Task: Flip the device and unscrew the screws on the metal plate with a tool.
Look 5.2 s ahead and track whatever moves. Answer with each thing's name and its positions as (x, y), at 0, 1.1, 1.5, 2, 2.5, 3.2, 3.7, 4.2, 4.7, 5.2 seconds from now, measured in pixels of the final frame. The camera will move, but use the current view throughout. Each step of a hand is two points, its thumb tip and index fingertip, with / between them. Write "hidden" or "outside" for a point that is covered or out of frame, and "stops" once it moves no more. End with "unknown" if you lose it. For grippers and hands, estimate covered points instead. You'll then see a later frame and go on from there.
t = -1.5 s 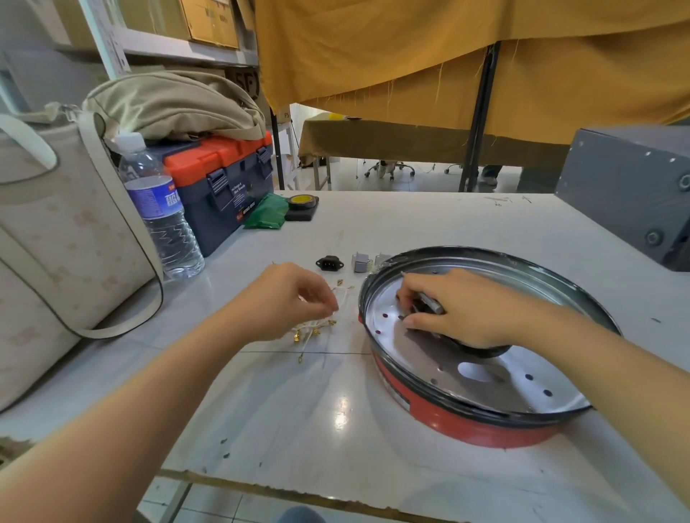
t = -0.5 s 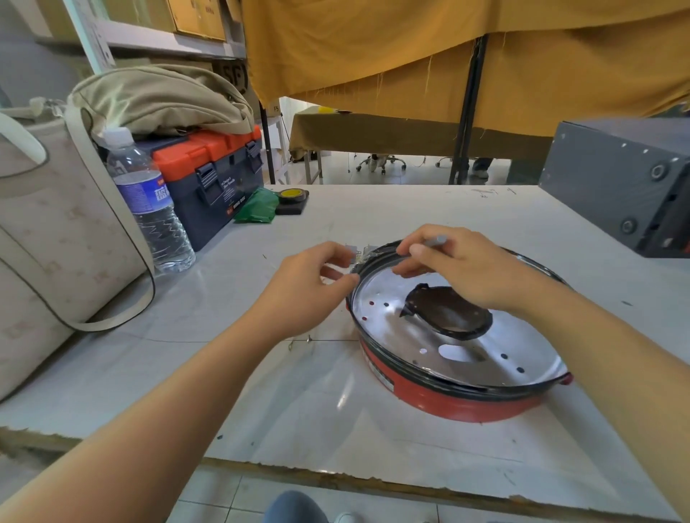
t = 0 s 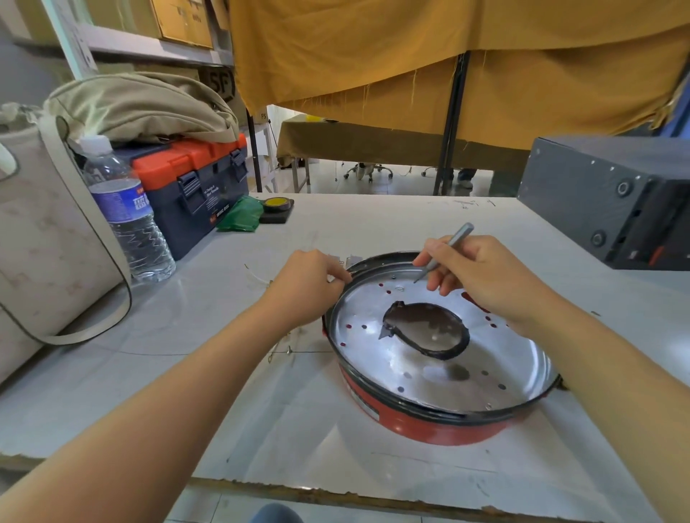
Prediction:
round red cooker base with metal plate: (440, 343) (445, 359) stops
slim gray screwdriver: (444, 251) (400, 250) (366, 272) (365, 276) (363, 276) (357, 277) (355, 278) (357, 276) (351, 276) (351, 276)
left hand: (336, 273)/(351, 277) (338, 291)/(348, 280) (345, 287)/(358, 282) (346, 287)/(364, 282) (349, 286)/(367, 284) (347, 284)/(365, 287) (345, 288)/(363, 289) (346, 285)/(365, 288) (343, 286)/(361, 288) (347, 278)/(361, 292)
right hand: (429, 237)/(416, 264) (379, 251)/(376, 268) (349, 276)/(354, 282) (346, 275)/(351, 283) (343, 275)/(351, 286) (334, 280)/(349, 286) (335, 280)/(352, 290) (337, 275)/(345, 289) (338, 262)/(358, 294) (330, 267)/(364, 296)

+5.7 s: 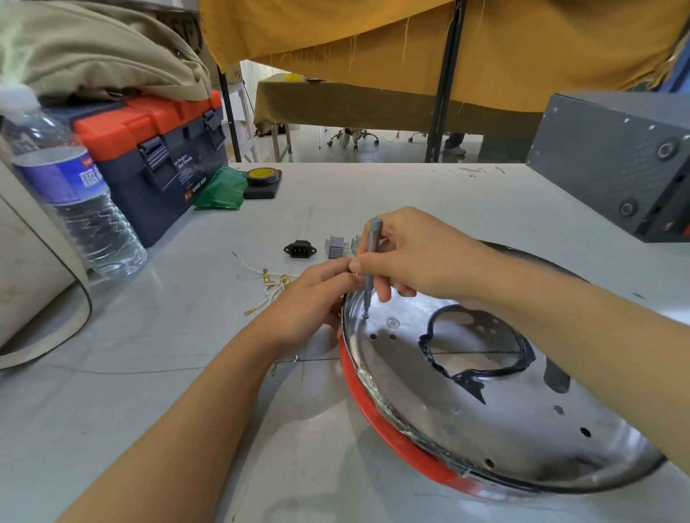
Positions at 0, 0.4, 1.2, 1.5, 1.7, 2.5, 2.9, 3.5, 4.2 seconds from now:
slim gray screwdriver: (371, 264) (375, 268) (383, 274) (378, 272) (371, 266) (377, 268) (384, 270) (375, 268) (389, 269)
right hand: (351, 257)/(361, 272) (348, 242)/(379, 280) (361, 275)/(375, 295) (357, 275)/(365, 294) (351, 262)/(360, 277) (358, 255)/(379, 288) (368, 263)/(376, 278) (350, 251)/(375, 289) (374, 263)/(378, 282)

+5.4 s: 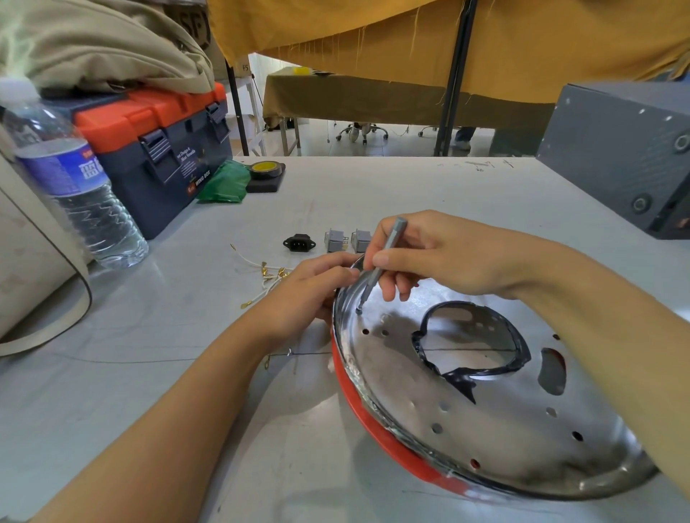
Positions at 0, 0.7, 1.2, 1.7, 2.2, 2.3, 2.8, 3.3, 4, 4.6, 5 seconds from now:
left hand: (357, 273)/(382, 274) (356, 272)/(378, 275) (356, 273)/(380, 273) (356, 269)/(381, 270) (356, 274)/(380, 271) (357, 272)/(381, 272) (353, 272)/(379, 274) (358, 270)/(380, 266) (361, 274)/(370, 278) (358, 299)/(370, 294) (372, 304)/(375, 299)
right hand: (368, 252)/(370, 270) (352, 245)/(353, 260) (365, 251)/(363, 268) (356, 246)/(352, 262) (363, 253)/(362, 263) (366, 254)/(361, 267) (359, 246)/(360, 274) (353, 244)/(362, 279) (353, 252)/(365, 270) (348, 247)/(366, 270) (363, 254)/(371, 265)

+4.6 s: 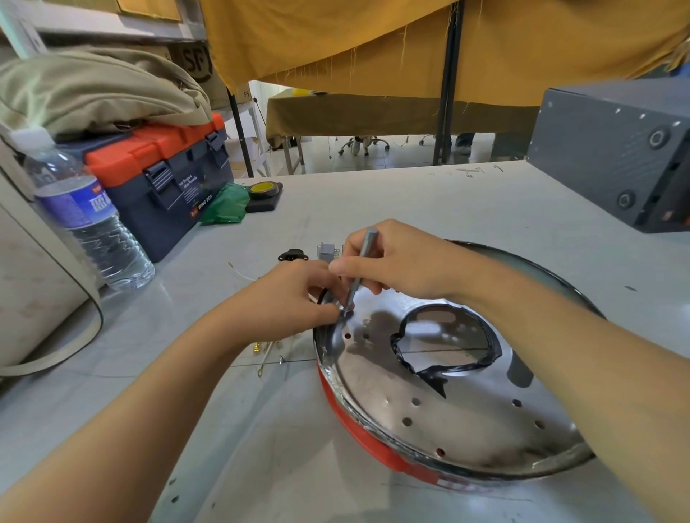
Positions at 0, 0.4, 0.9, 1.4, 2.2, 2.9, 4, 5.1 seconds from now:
round red cooker base with metal plate: (458, 361) (459, 363) (462, 364) (462, 364) (466, 359) (463, 356) (461, 374) (477, 364)
slim gray screwdriver: (359, 269) (361, 269) (369, 227) (354, 204) (395, 308) (441, 258) (451, 296) (389, 252)
small silver screw: (345, 313) (345, 313) (349, 286) (293, 309) (289, 338) (286, 361) stops
left hand: (341, 307)/(353, 302) (354, 311)/(357, 307) (347, 285)/(352, 288) (288, 307)/(301, 304) (284, 352)/(299, 354) (346, 275)/(372, 274) (349, 279)/(366, 251) (351, 273)/(376, 261)
right hand: (325, 260)/(344, 280) (342, 265)/(348, 275) (351, 208)/(357, 235) (325, 192)/(326, 223) (361, 310)/(360, 324) (417, 259)/(403, 275) (431, 302)/(431, 311) (361, 229)/(360, 274)

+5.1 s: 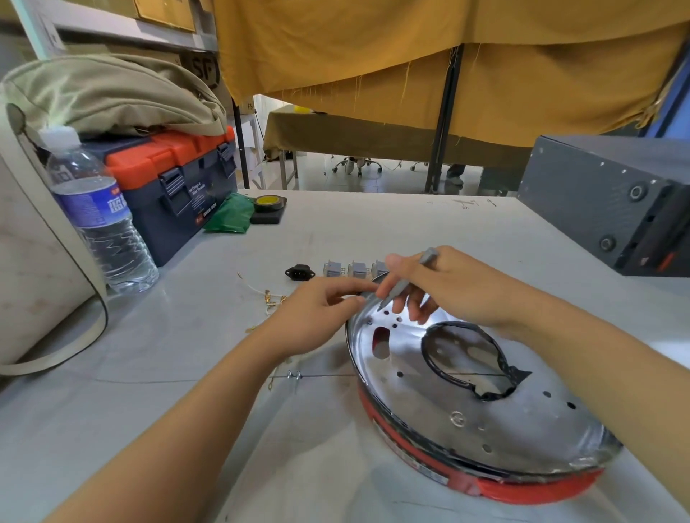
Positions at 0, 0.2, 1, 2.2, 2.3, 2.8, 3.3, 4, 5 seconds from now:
slim gray screwdriver: (408, 277) (392, 278) (385, 289) (362, 287) (362, 288) (365, 286) (364, 286) (365, 284) (373, 288)
left hand: (365, 293)/(390, 284) (355, 299)/(378, 291) (346, 303)/(369, 288) (348, 303)/(368, 288) (351, 302)/(369, 287) (350, 303)/(368, 289) stops
right hand: (383, 254)/(377, 296) (370, 273)/(371, 300) (363, 288)/(371, 298) (333, 276)/(362, 304) (334, 271)/(369, 303) (341, 273)/(372, 301) (346, 282)/(366, 312) (350, 288)/(355, 297) (356, 276)/(360, 301)

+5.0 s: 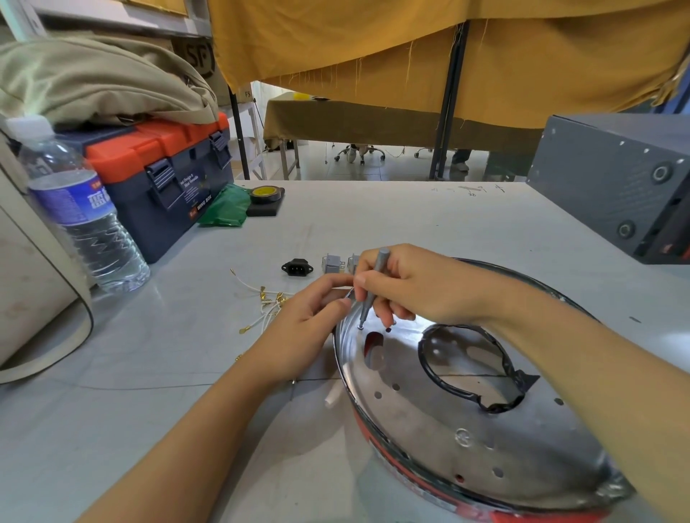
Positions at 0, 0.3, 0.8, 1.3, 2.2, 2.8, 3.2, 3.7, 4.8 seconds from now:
right hand: (354, 272)/(359, 300) (352, 271)/(365, 300) (350, 265)/(358, 298) (368, 276)/(371, 296) (352, 278)/(375, 305) (369, 293)/(361, 300) (350, 281)/(356, 302) (356, 283)/(362, 295) (350, 263)/(363, 305)

